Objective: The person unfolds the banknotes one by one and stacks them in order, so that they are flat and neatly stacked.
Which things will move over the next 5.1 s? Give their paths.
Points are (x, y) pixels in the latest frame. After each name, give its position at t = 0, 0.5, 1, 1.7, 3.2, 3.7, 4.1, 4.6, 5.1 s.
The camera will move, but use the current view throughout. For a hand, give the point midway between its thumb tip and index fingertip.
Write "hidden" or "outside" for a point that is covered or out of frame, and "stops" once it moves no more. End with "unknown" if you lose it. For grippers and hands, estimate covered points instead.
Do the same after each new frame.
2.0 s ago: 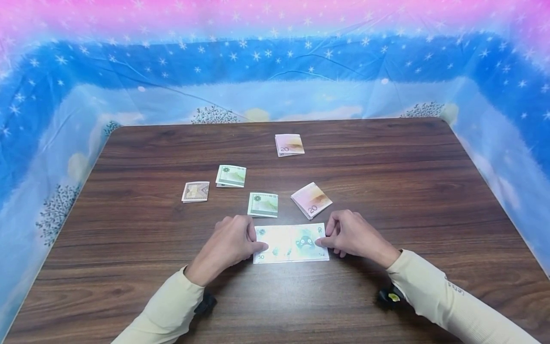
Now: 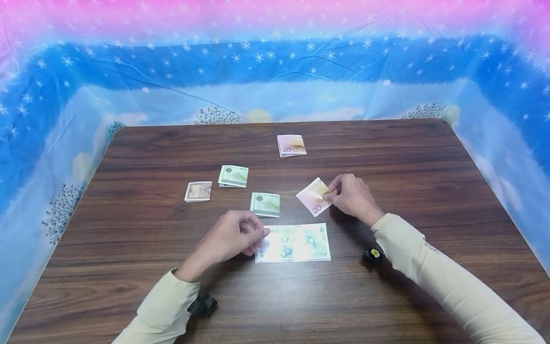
pink 20 banknote: (315, 197) (324, 190) (308, 201) (293, 213) (292, 217) (295, 221) stops
left hand: (261, 231) (264, 226) (272, 219) (277, 214) (285, 211) (274, 214) (262, 216) (261, 218) (261, 221)
right hand: (320, 194) (330, 188) (316, 201) (300, 216) (288, 221) (301, 219) (309, 217) (310, 219) (315, 221)

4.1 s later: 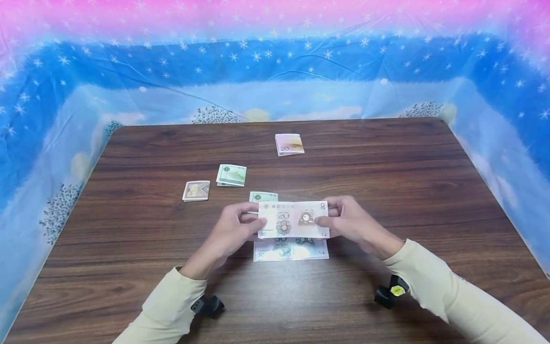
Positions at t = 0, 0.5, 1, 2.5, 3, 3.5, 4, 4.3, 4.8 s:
pink 20 banknote: (293, 220) (293, 221) (293, 222) (291, 241) stops
left hand: (260, 214) (259, 217) (259, 220) (256, 238) (258, 233) (258, 233) (258, 225) stops
right hand: (307, 216) (308, 217) (313, 220) (313, 235) (312, 232) (311, 232) (307, 192) (301, 166) (291, 151)

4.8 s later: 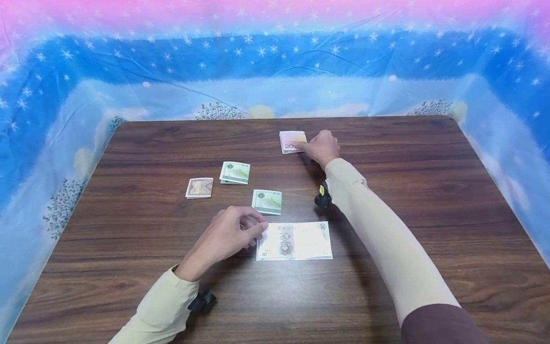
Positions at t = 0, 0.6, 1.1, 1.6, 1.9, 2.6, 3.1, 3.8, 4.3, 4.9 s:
pink 20 banknote: (293, 141) (291, 144) (293, 144) (299, 143) (304, 149) (300, 189) (291, 202) (288, 206) (290, 207) (294, 213)
left hand: (261, 224) (260, 224) (261, 224) (261, 223) (262, 219) (265, 202) (270, 203) (279, 201) (285, 201) (279, 206)
right hand: (296, 149) (294, 148) (300, 149) (305, 148) (310, 154) (310, 191) (302, 205) (291, 211) (284, 212) (297, 214)

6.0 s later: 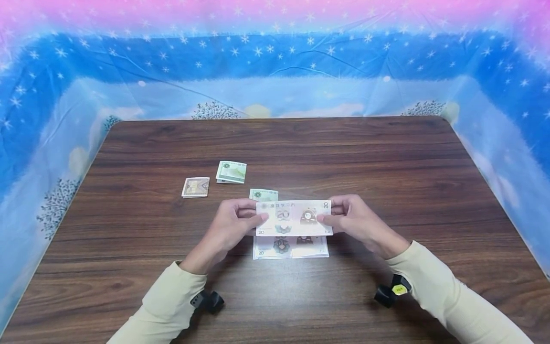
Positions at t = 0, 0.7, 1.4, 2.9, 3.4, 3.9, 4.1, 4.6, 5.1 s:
pink 20 banknote: (294, 218) (291, 226) (291, 238) stops
left hand: (262, 211) (261, 219) (261, 233) (261, 232) (244, 210) (248, 206) (251, 207) (256, 208) (257, 208)
right hand: (311, 216) (314, 224) (314, 234) (312, 228) (302, 202) (287, 197) (286, 195) (283, 194) (284, 191)

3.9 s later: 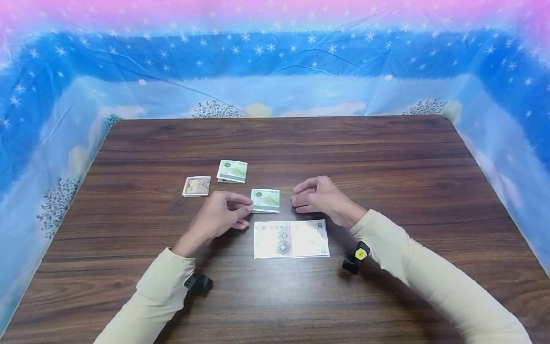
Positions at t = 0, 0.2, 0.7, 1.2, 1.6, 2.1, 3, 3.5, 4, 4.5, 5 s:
green 2 banknote: (266, 201) (268, 200) (271, 199) (272, 198) (274, 197) (277, 192) (285, 201) (286, 207) (288, 214) (294, 227) (292, 238)
left hand: (249, 206) (252, 207) (257, 207) (258, 207) (259, 207) (262, 205) (268, 199) (278, 202) (273, 207) (263, 219) (262, 229)
right hand: (288, 196) (288, 194) (284, 193) (285, 190) (284, 188) (286, 189) (293, 201) (284, 208) (290, 214) (305, 226) (312, 234)

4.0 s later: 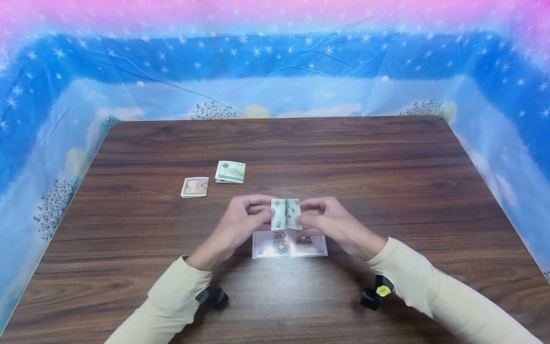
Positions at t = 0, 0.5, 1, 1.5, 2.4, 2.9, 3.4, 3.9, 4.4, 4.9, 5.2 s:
green 2 banknote: (286, 214) (292, 227) (290, 237) stops
green 2 banknote: (229, 172) (229, 172) (229, 172) (229, 172) (236, 174) (262, 183) (273, 186) (279, 188) (284, 186) (282, 195) (284, 197)
left hand: (271, 207) (261, 219) (260, 229) (258, 227) (242, 192) (266, 201) (276, 207) (281, 206) (263, 183) (267, 193) (273, 194)
right hand: (288, 214) (303, 226) (310, 234) (310, 230) (294, 189) (287, 186) (288, 185) (283, 187) (291, 186) (289, 196) (285, 200)

